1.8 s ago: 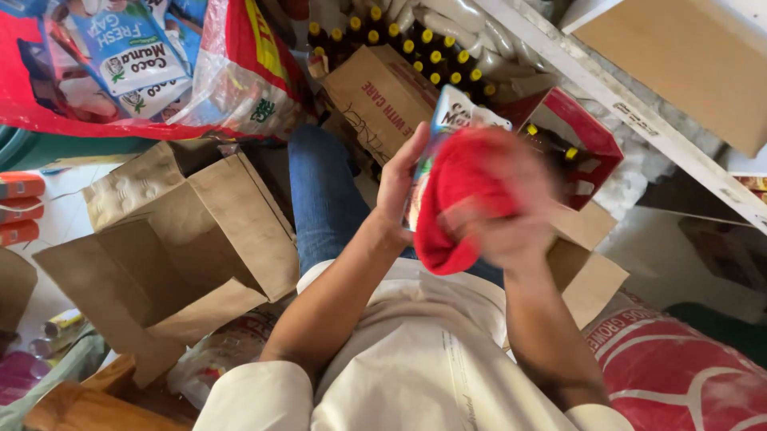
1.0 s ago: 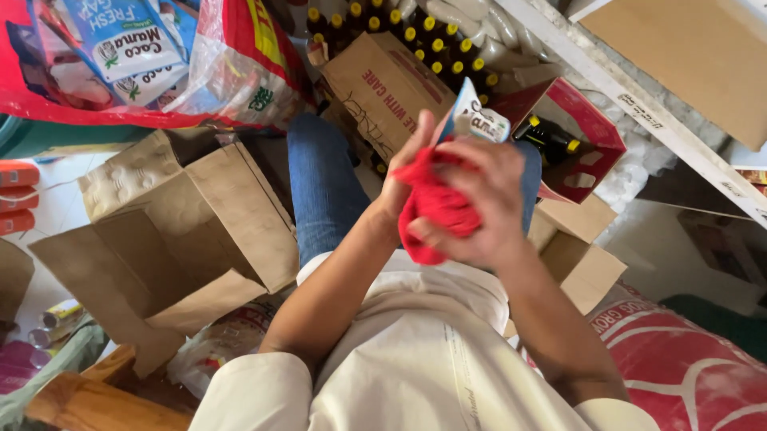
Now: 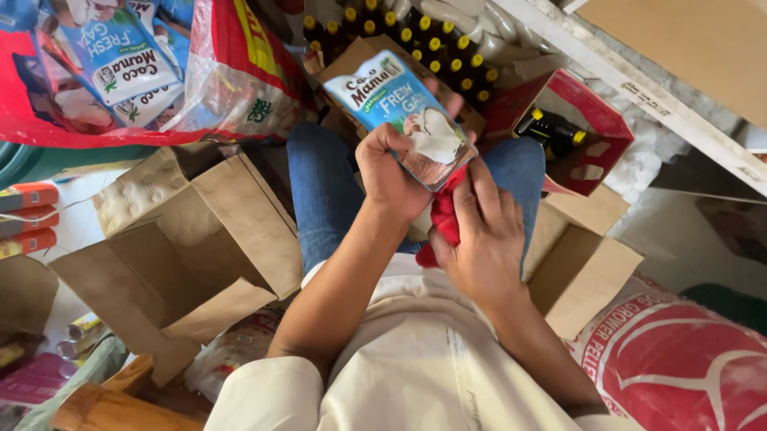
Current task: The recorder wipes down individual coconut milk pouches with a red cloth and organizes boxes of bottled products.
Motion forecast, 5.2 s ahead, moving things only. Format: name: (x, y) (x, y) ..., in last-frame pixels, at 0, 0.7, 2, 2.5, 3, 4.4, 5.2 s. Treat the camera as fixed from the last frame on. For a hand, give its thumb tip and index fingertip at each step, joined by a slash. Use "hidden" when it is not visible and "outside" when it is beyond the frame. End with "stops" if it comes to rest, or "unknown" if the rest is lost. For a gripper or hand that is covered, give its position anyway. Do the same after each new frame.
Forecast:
red cloth: (445, 218) (435, 242) (480, 242) (478, 201) (470, 183) (540, 153) (449, 185)
blue and white coconut milk pouch: (399, 120) (406, 101) (407, 111) (459, 143) (433, 171) (428, 171) (420, 185)
left hand: (398, 134)/(426, 80) (402, 145)/(436, 63) (425, 155)/(449, 107) (449, 141)/(434, 82) (408, 159)/(462, 128) (373, 174)/(442, 125) (393, 176)/(432, 152)
right hand: (437, 228)/(456, 176) (433, 234)/(466, 155) (499, 234)/(494, 179) (484, 217)/(479, 154) (455, 182)/(463, 152) (562, 123)/(572, 108) (437, 187)/(450, 150)

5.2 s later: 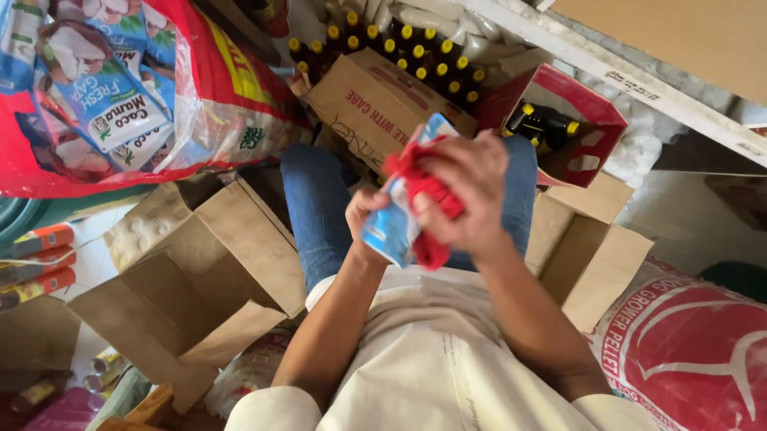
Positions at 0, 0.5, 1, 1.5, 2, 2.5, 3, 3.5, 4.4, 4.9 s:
red cloth: (424, 198) (526, 161) (517, 168) (513, 164) (507, 160) (506, 158) (506, 160) (501, 164) (478, 185) (419, 212)
blue and white coconut milk pouch: (401, 198) (454, 168) outside outside outside hidden hidden hidden outside outside
blue and white coconut milk pouch: (103, 93) (103, 93) (103, 93) (103, 93) (103, 93) (103, 93) (103, 93) (103, 93) (19, 133) (370, 222)
left hand: (374, 191)/(411, 165) (408, 169)/(454, 151) (442, 37)/outside outside outside outside outside (207, 79)/(151, 60) outside (351, 188)/(355, 182)
right hand: (413, 200)/(423, 164) (544, 140)/(544, 134) (549, 148)/(547, 145) (535, 146)/(540, 143) (529, 141)/(535, 138) (526, 141)/(531, 137) (525, 141)/(531, 138) (522, 142)/(530, 140) (472, 201)/(498, 156) (419, 223)/(407, 179)

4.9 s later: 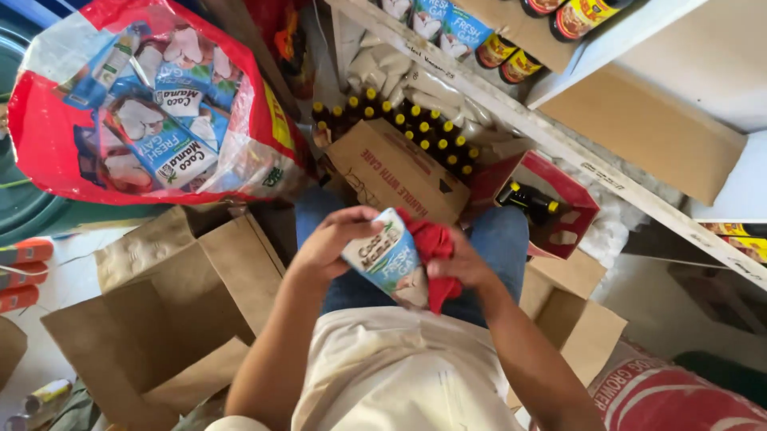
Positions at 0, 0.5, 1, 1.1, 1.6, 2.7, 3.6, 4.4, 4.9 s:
red cloth: (434, 254) (429, 275) (535, 202) (514, 177) (424, 210) (429, 221) (435, 216) (416, 239) (460, 208)
blue and white coconut milk pouch: (389, 259) (405, 228) (406, 210) (414, 216) (413, 254) (409, 178) (420, 209) (402, 173) (429, 232)
left hand: (377, 226)/(380, 222) (367, 212)/(405, 204) (370, 192)/(415, 196) (378, 194)/(419, 201) (404, 204)/(438, 205) (400, 190)/(399, 152) (408, 213)/(415, 174) (390, 183)/(384, 142) (423, 229)/(419, 165)
right hand: (435, 263)/(425, 224) (432, 241)/(418, 224) (517, 197)/(541, 174) (482, 186)/(508, 152) (427, 203)/(434, 167) (423, 218)/(430, 184) (430, 192)/(433, 159) (424, 248)/(420, 208) (452, 218)/(454, 183)

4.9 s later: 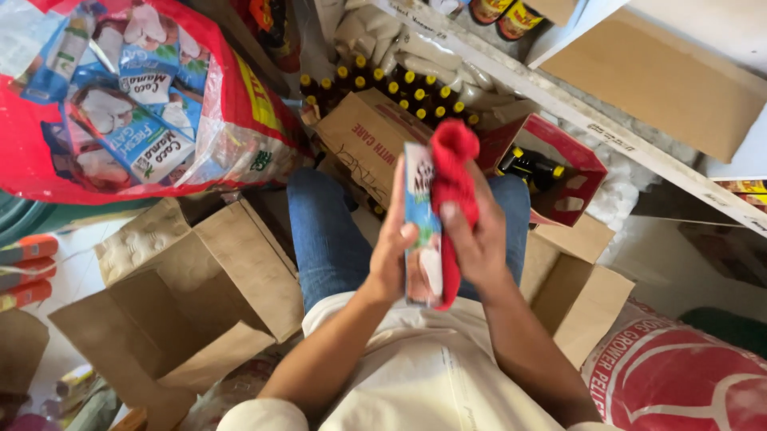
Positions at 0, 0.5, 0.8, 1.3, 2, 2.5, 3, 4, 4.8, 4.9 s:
red cloth: (453, 198) (443, 211) (476, 185) (462, 208) (499, 223) (458, 226) (435, 201) (442, 188) (465, 173) (425, 222)
blue and white coconut milk pouch: (421, 225) (424, 264) (428, 248) (417, 241) (439, 244) (423, 263) (497, 235) (518, 205) (438, 234) (459, 185)
left hand: (411, 226)/(407, 152) (433, 263)/(445, 195) (398, 282)/(445, 191) (389, 247)/(436, 176) (402, 251)/(461, 181) (399, 217)/(464, 191) (477, 245)/(489, 184) (556, 291)/(520, 182) (426, 194)/(457, 177) (422, 189)/(455, 173)
right hand: (445, 209)/(446, 170) (440, 213)/(450, 166) (474, 164)/(492, 140) (449, 231)/(462, 211) (471, 248)/(500, 233) (439, 254)/(459, 224) (508, 211)/(480, 180) (552, 222)/(500, 163) (461, 214)/(455, 176) (435, 251)/(423, 223)

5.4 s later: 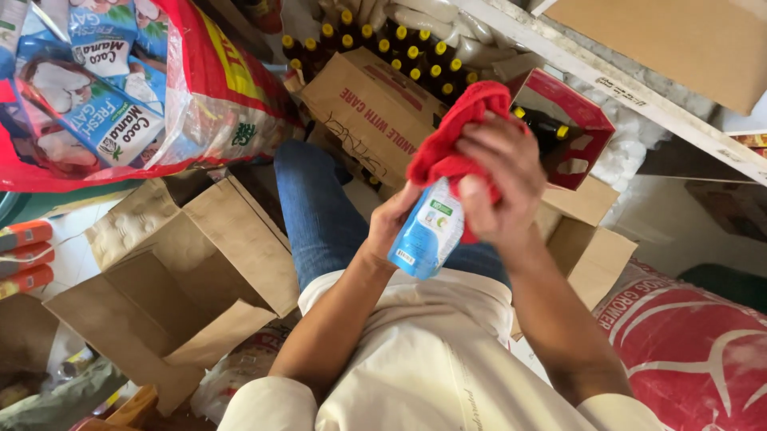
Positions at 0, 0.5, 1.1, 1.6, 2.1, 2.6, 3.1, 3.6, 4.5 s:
red cloth: (461, 144) (430, 170) (400, 226) (481, 138) (498, 174) (384, 203) (420, 203) (471, 178) (482, 158)
blue and white coconut milk pouch: (434, 218) (429, 212) (459, 173) (439, 204) (423, 162) (404, 147) (406, 148) (421, 59) outside
left hand: (407, 184)/(444, 178) (401, 196)/(434, 170) (398, 178)/(435, 165) (414, 179)/(457, 160) (402, 141)/(421, 109) (367, 161)/(402, 153) (376, 156)/(411, 143) (430, 62)/(413, 50) outside
right hand: (460, 180)/(459, 148) (434, 221)/(425, 188) (397, 276)/(390, 238) (483, 126)/(503, 103) (448, 235)/(500, 153) (417, 250)/(398, 191) (437, 232)/(444, 185) (480, 175)/(485, 157) (489, 157)/(487, 145)

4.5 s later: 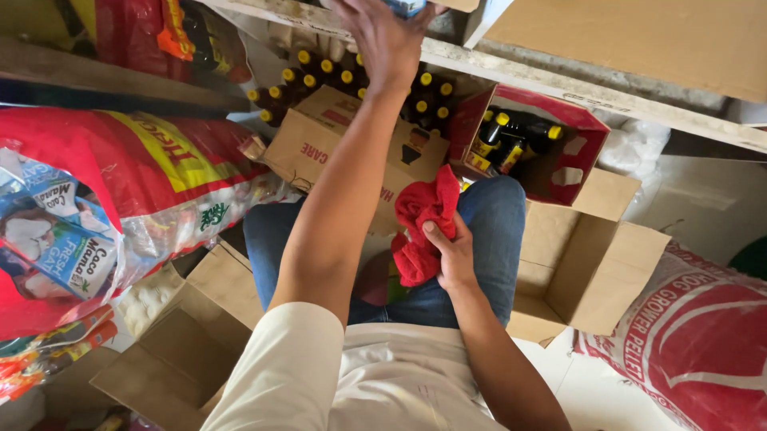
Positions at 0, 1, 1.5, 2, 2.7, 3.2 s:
blue and white coconut milk pouch: (405, 6) (409, 17) (411, 22) hidden hidden hidden
left hand: (437, 6)/outside (448, 74)/(441, 28) (431, 34)/(396, 10) (416, 21)/(375, 2) (431, 91)/(437, 36) (424, 88)/(437, 34)

